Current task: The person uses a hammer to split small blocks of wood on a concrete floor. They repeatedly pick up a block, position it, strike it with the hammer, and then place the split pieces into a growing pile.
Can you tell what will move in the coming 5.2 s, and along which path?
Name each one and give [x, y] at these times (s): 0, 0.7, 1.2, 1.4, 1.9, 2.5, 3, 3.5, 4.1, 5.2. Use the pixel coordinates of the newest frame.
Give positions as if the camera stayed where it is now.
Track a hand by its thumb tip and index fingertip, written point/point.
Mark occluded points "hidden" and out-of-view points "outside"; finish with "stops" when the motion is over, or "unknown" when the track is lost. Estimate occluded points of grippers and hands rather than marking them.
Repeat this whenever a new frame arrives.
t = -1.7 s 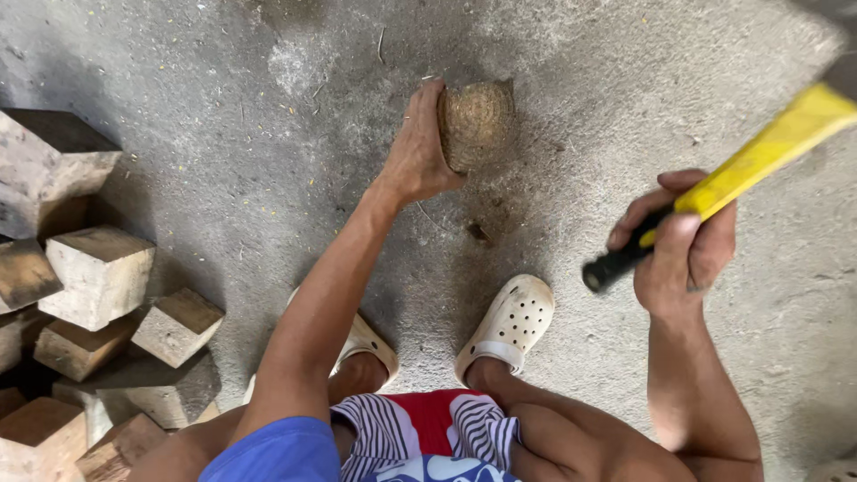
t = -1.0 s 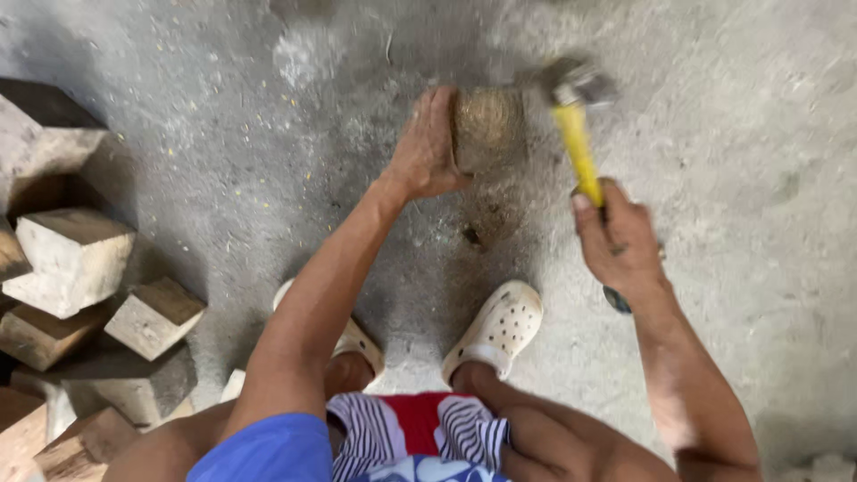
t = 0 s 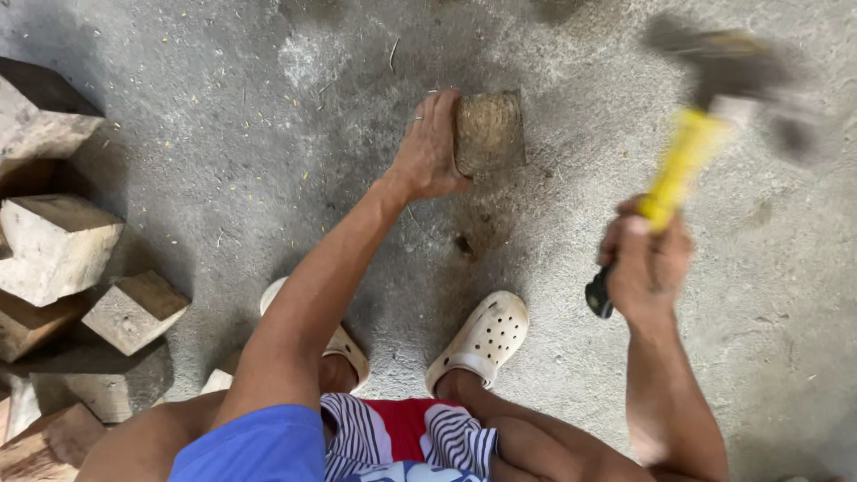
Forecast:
yellow and black claw hammer: [674, 174] [676, 242] [727, 262] [546, 182] [546, 184] [539, 175] [543, 180] [540, 176] [561, 183] [569, 172]
wood block with dark rough end: [489, 131] [491, 129] [491, 126] [490, 126] [496, 125] [492, 125] [497, 121] [507, 112] [513, 123] [509, 115]
left hand: [475, 189]/[454, 90] [479, 186]/[451, 87] [479, 187]/[446, 84] [478, 185]/[454, 85] [479, 180]/[455, 84] [482, 175]/[454, 82] [490, 178]/[458, 79] [496, 175]/[472, 79] [497, 170]/[467, 80] [493, 172]/[456, 82]
right hand: [630, 218]/[619, 219] [595, 224]/[590, 213] [635, 231]/[611, 214] [544, 202]/[541, 207] [542, 198]/[539, 205] [533, 195]/[530, 203] [533, 198]/[529, 216] [531, 196]/[529, 208] [547, 202]/[541, 217] [560, 195]/[550, 211]

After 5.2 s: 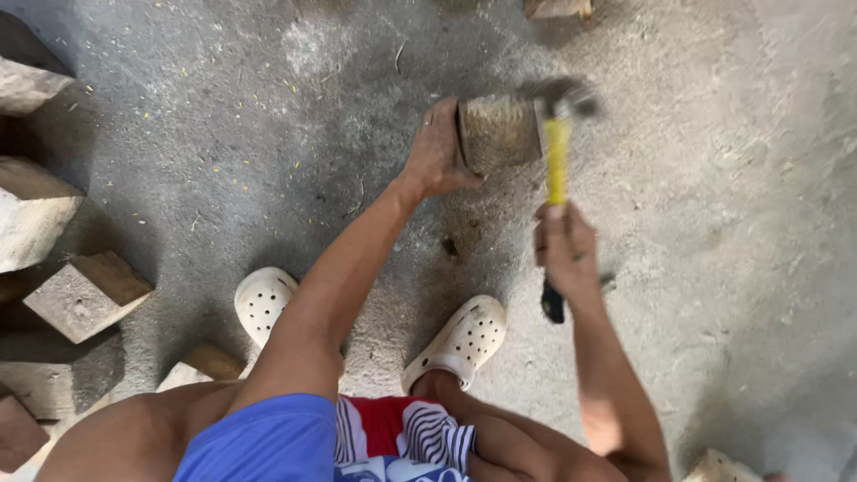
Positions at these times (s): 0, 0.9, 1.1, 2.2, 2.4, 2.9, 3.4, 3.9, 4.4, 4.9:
yellow and black claw hammer: [556, 187] [676, 203] [587, 178] [567, 196] [764, 297] [729, 241] [696, 235] [642, 205] [595, 191] [568, 218]
left hand: [480, 184]/[452, 95] [483, 186]/[454, 96] [483, 183]/[454, 97] [491, 184]/[457, 100] [493, 185]/[460, 100] [495, 194]/[443, 122] [499, 185]/[446, 120] [504, 187]/[451, 116] stops
right hand: [547, 208]/[535, 223] [634, 224]/[597, 197] [587, 206]/[563, 219] [571, 225]/[543, 241] [738, 318]/[685, 274] [699, 276]/[637, 251] [668, 284]/[619, 261] [622, 227]/[593, 239] [589, 228]/[561, 247] [574, 244]/[549, 260]

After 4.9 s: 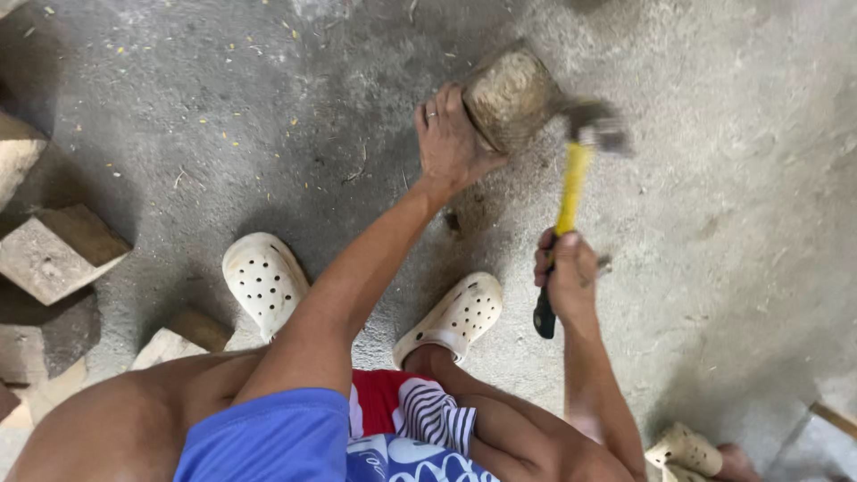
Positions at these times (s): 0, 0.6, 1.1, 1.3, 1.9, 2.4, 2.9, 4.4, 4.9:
yellow and black claw hammer: [569, 208] [661, 221] [643, 216] [757, 330] [621, 175] [708, 226] [724, 238] hidden [504, 243]
right hand: [573, 235]/[546, 248] [638, 243]/[600, 254] [620, 236]/[587, 246] [718, 325]/[668, 281] [568, 196]/[561, 200] [655, 251]/[617, 223] [668, 245]/[624, 226] unknown

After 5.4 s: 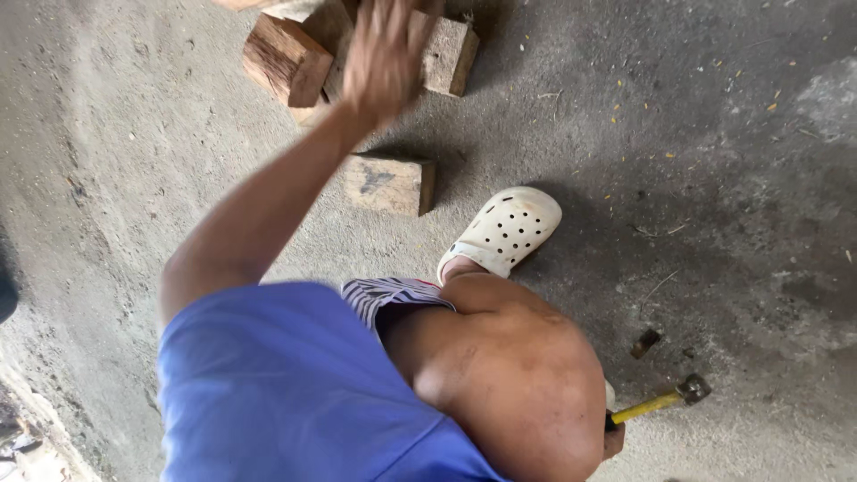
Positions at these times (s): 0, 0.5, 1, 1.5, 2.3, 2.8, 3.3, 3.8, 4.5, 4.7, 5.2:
yellow and black claw hammer: [640, 410] [684, 352] [708, 252] [713, 241] [673, 225] [655, 223] [684, 237] [685, 212] [678, 266] [691, 282] [675, 312]
grey wood block with dark stain: [390, 185] [435, 162] outside outside outside stops
small speckled wood block: [449, 56] [449, 56] [449, 56] [449, 56] [443, 52] [436, 92] outside hidden hidden hidden hidden
left hand: [440, 137]/[440, 52] [424, 211]/[428, 109] outside unknown
right hand: [596, 422]/[632, 417] [652, 400]/[694, 365] [739, 334]/[764, 274] [748, 299]/[757, 265] [667, 277]/[692, 260] [663, 258]/[681, 228] [698, 270]/[718, 252] [684, 250]/[712, 222] [634, 332]/[648, 302] [628, 344]/[646, 314] [641, 365]/[653, 346]

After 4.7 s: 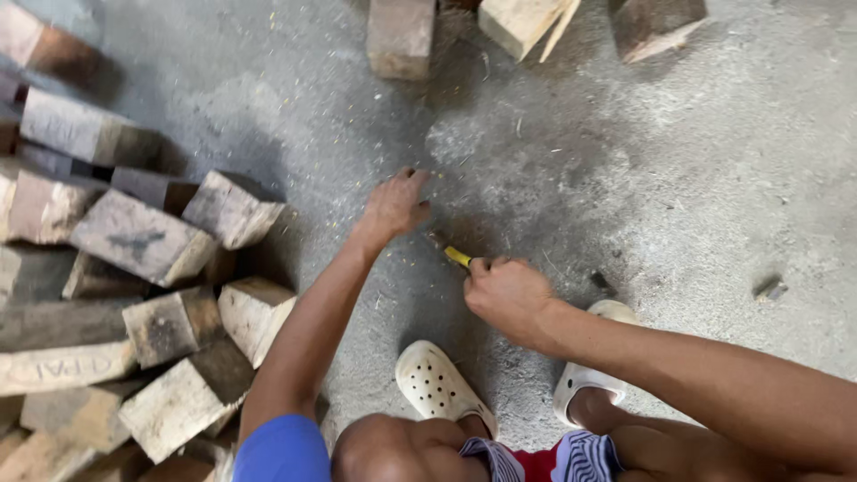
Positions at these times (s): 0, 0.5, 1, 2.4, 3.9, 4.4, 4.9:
yellow and black claw hammer: [465, 260] [495, 268] [494, 269] [547, 303] stops
pale splintered wood block: [520, 23] [520, 23] [519, 32] [486, 176] [477, 175] [480, 178] [490, 179]
long wood splinter: [558, 31] [558, 31] hidden [544, 162] [558, 157] stops
left hand: [425, 208]/[422, 177] [493, 107]/[445, 28] [518, 86]/[469, 27] [489, 179]/[457, 123] [486, 182]/[456, 127] [494, 181]/[456, 131] [508, 182]/[468, 134]
right hand: [507, 309]/[489, 288] [543, 298]/[531, 283] [535, 305]/[521, 285] [524, 167]/[533, 164] [507, 171]/[509, 169] [507, 168]/[506, 165] [526, 163]/[522, 167]

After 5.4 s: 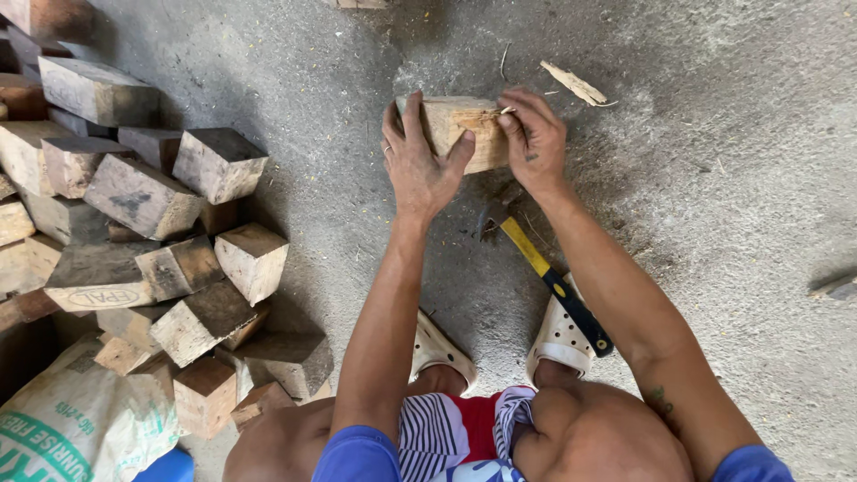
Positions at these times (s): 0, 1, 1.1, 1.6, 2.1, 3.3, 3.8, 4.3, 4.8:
yellow and black claw hammer: [546, 272] [546, 272] [546, 272] [536, 264] [576, 139] [548, 167] [515, 150] [594, 179] [544, 188]
pale splintered wood block: [458, 133] [455, 133] [453, 136] [442, 111] [451, 111] [446, 110] [435, 112] [473, 125] [470, 137]
left hand: [469, 137]/[413, 93] [466, 143]/[408, 105] [461, 143]/[405, 102] [446, 145]/[420, 64] [439, 155]/[438, 56] [438, 155]/[435, 57] [426, 159]/[399, 67] [455, 157]/[418, 138] [462, 117]/[440, 86]
right hand: [499, 115]/[499, 99] [504, 94]/[501, 95] [502, 97]/[500, 94] [529, 272]/[538, 235] [545, 161]/[556, 141] [557, 174]/[566, 164] [539, 158]/[550, 143] [574, 190]/[586, 182] [547, 176]/[549, 165]

